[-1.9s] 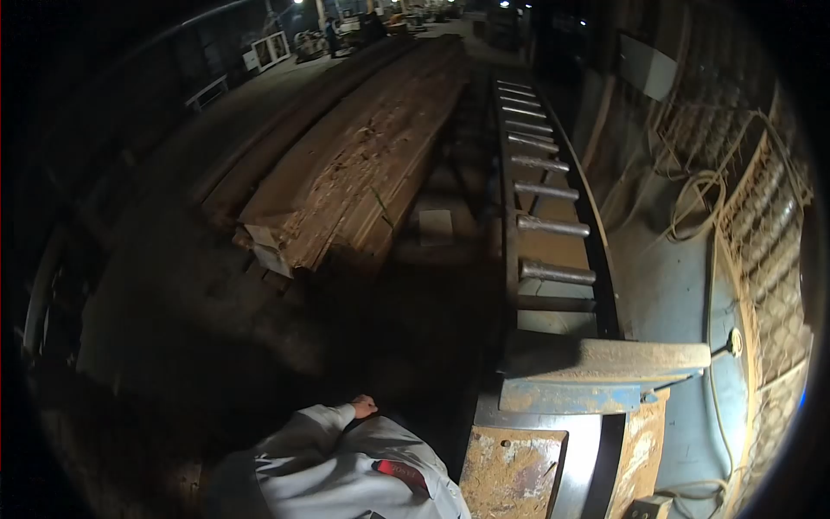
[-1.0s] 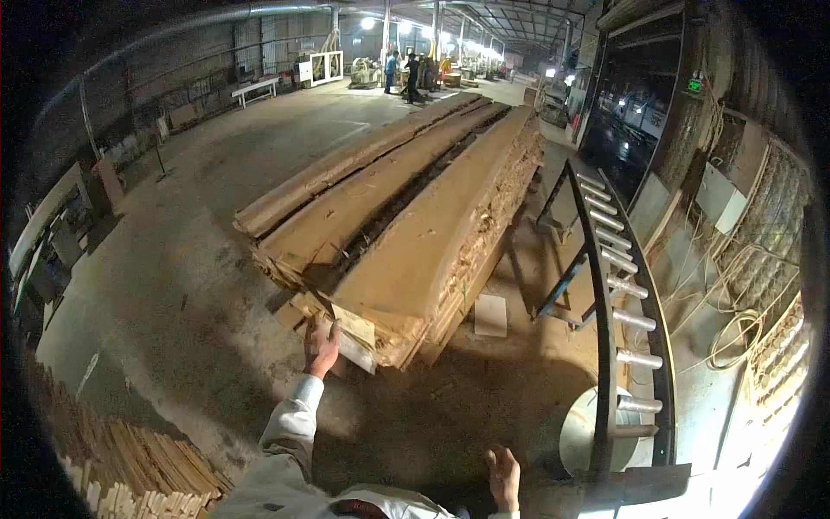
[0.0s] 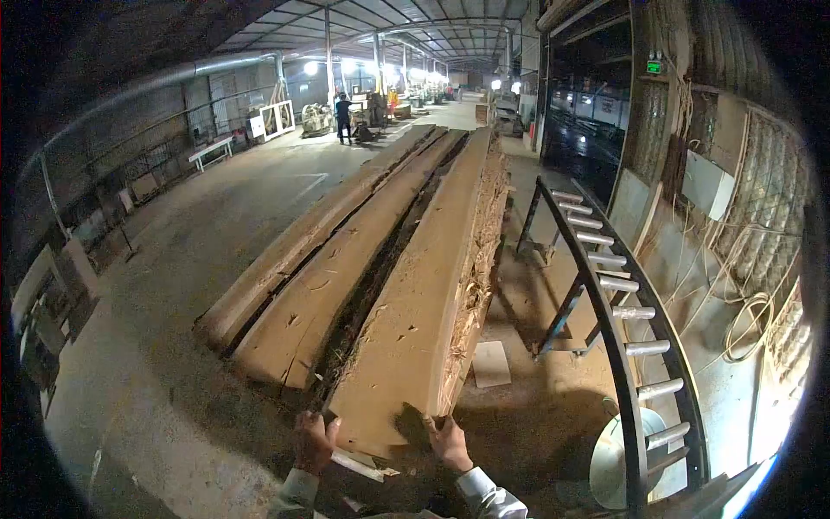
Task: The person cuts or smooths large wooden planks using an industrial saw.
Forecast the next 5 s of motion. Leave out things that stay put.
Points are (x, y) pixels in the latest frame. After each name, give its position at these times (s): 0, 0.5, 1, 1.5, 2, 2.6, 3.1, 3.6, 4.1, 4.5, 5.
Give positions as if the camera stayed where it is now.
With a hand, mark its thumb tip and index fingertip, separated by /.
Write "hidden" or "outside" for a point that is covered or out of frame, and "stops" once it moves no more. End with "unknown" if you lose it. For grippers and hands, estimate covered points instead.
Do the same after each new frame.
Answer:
long live-edge wooden plank: (425, 266) (435, 275) (454, 306) (441, 316) (439, 348) (432, 364) (421, 358) (415, 356) (398, 372) (408, 362) (421, 400)
left hand: (337, 422)/(318, 412) (335, 425)/(321, 416) (335, 499)/(336, 488) (330, 513)/(337, 508) outside outside outside outside/(213, 509) outside/(185, 502) (152, 487)/(180, 487) unknown
right hand: (426, 419)/(441, 418) (428, 413)/(442, 417) (445, 502)/(458, 509) (422, 494)/(445, 496) outside outside outside outside outside outside outside

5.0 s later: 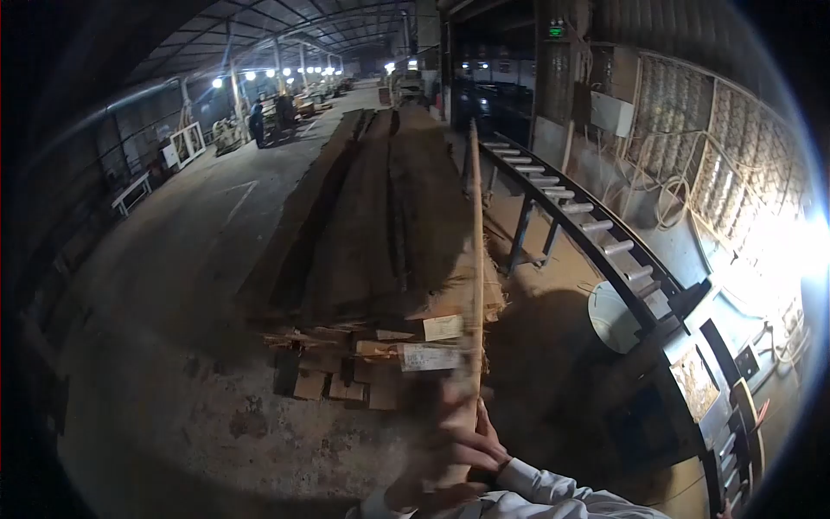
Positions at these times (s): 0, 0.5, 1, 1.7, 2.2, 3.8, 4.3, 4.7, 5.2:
long live-edge wooden plank: (476, 272) (563, 292) (616, 283) (617, 266) (592, 277) (628, 231) (626, 233) stops
left hand: (487, 482)/(482, 473) (634, 473)/(619, 471) (687, 438)/(675, 435) (667, 403)/(666, 396) (589, 334)/(585, 336) (623, 255)/(615, 248) unknown
right hand: (484, 408)/(459, 410) (588, 434)/(566, 434) (651, 430)/(634, 430) (657, 419)/(642, 420) (669, 428)/(656, 427) (689, 364)/(694, 369) unknown

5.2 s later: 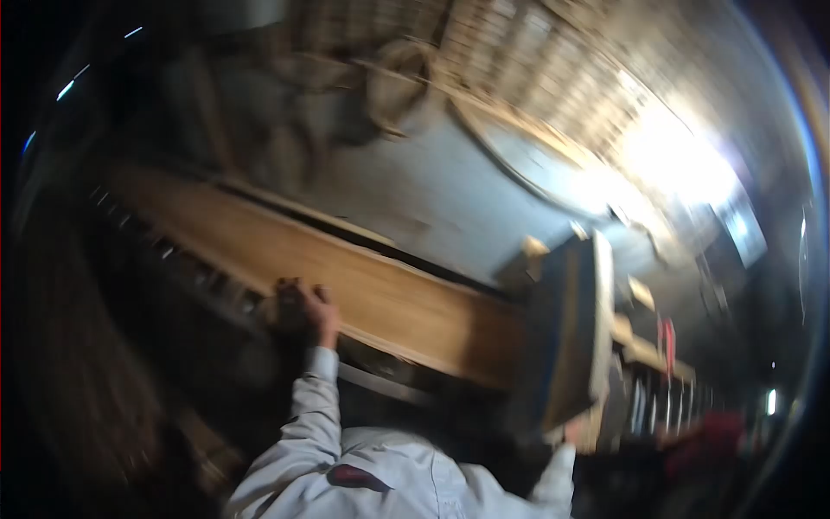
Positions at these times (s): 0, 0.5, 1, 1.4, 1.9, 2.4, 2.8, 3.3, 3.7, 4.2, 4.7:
long live-edge wooden plank: (331, 279) (403, 308) (379, 300) (401, 315) (407, 327) (399, 308) (399, 308) (409, 310) (401, 300) (383, 291) (385, 293)
left hand: (320, 285)/(297, 274) (298, 269)/(280, 262) (338, 325)/(317, 313) (413, 362)/(400, 367) (437, 355)/(431, 363) (430, 358)/(427, 352) (425, 340)/(427, 340) (427, 353)/(427, 353) (413, 360)/(412, 360) (402, 361)/(401, 361) (401, 352)/(400, 352)
right hand: (563, 406)/(564, 403) (550, 416)/(547, 407) (558, 509)/(557, 504) (600, 479)/(599, 476) (618, 430)/(627, 427) (622, 422)/(631, 423) stops

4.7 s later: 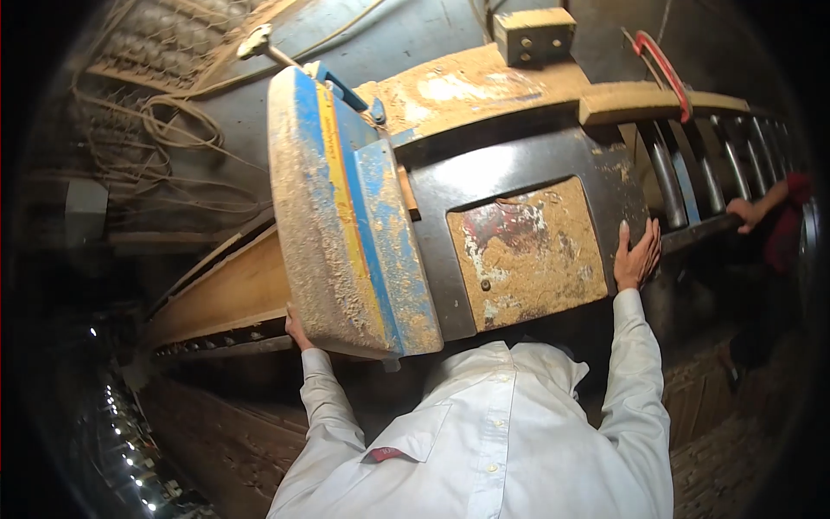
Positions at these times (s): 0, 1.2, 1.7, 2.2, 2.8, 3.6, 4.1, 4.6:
long live-edge wooden plank: (240, 288) (271, 276) (273, 272) (266, 277) (265, 281) (274, 287) (269, 290) (250, 298)
small narrow wood offcut: hidden hidden hidden hidden hidden (448, 217) (487, 230) (478, 358)
left hand: (291, 309)/(300, 304) (286, 305)/(297, 301) (284, 302)/(294, 303) (283, 303)/(293, 304) (298, 305)/(310, 307) (314, 308)/(329, 306) (316, 307)/(329, 305) (401, 375)/(409, 362)

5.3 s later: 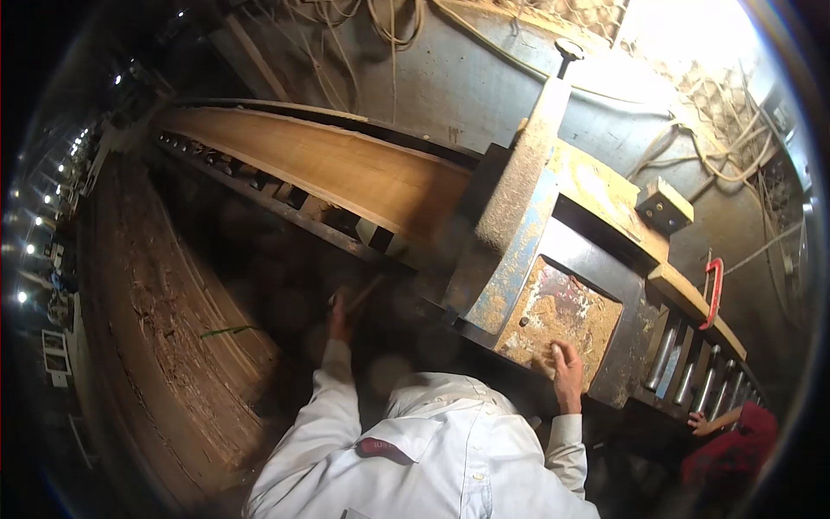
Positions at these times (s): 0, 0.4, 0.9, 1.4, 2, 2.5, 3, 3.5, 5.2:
long live-edge wooden plank: (324, 162) (324, 162) (347, 166) (388, 179) (371, 178) (387, 180) (430, 193) (421, 185) (371, 174)
left hand: (341, 300)/(342, 296) (339, 239)/(346, 243) (367, 199)/(370, 207) (420, 243)/(418, 257) (377, 210)/(379, 218) (405, 232)/(407, 235) (419, 256)/(413, 250) (379, 216)/(382, 224) (377, 219)/(381, 226)
right hand: (557, 347)/(552, 343) (610, 360)/(616, 357) (629, 360)/(646, 365) (629, 359)/(646, 364) (627, 359)/(645, 362) (622, 356)/(644, 358) (623, 356)/(641, 357) (619, 357)/(641, 356) (587, 357)/(582, 345)

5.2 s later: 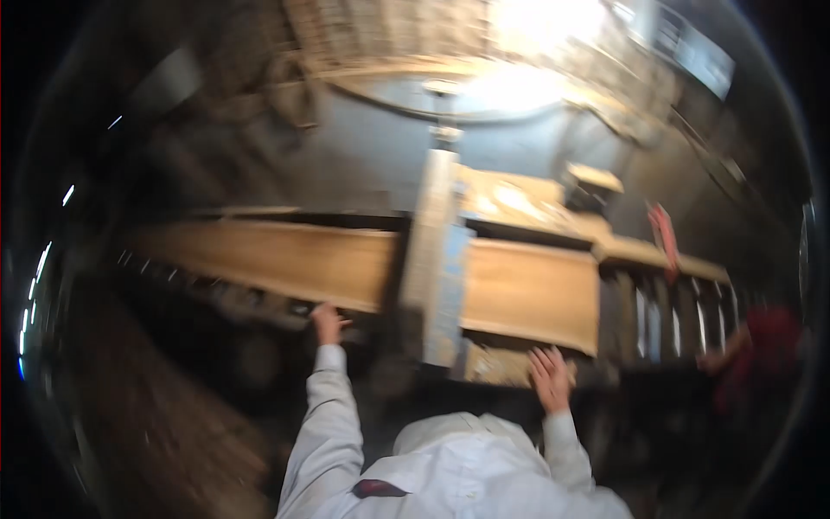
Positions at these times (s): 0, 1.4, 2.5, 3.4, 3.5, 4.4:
long live-edge wooden plank: (311, 262) (303, 261) hidden (310, 260) (307, 258) (351, 263)
short sawn wooden board: (525, 293) (646, 335) hidden hidden hidden hidden
left hand: (328, 300)/(334, 304) (341, 312)/(334, 300) unknown
right hand: (555, 357)/(548, 348) (589, 359)/(599, 347) unknown

